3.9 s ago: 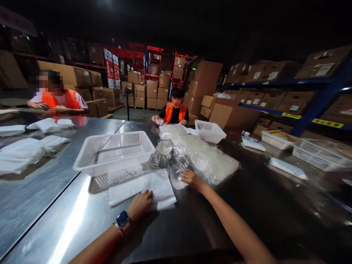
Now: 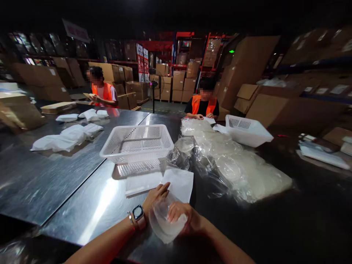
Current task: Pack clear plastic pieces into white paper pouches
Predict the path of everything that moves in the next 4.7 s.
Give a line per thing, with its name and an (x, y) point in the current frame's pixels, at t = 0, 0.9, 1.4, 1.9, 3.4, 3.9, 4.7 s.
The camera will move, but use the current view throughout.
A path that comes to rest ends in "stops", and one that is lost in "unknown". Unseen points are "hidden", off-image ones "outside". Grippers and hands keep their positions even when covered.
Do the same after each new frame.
white paper pouch: (178, 187) (185, 187) (189, 187) (181, 186) (178, 223) (178, 216) (182, 231)

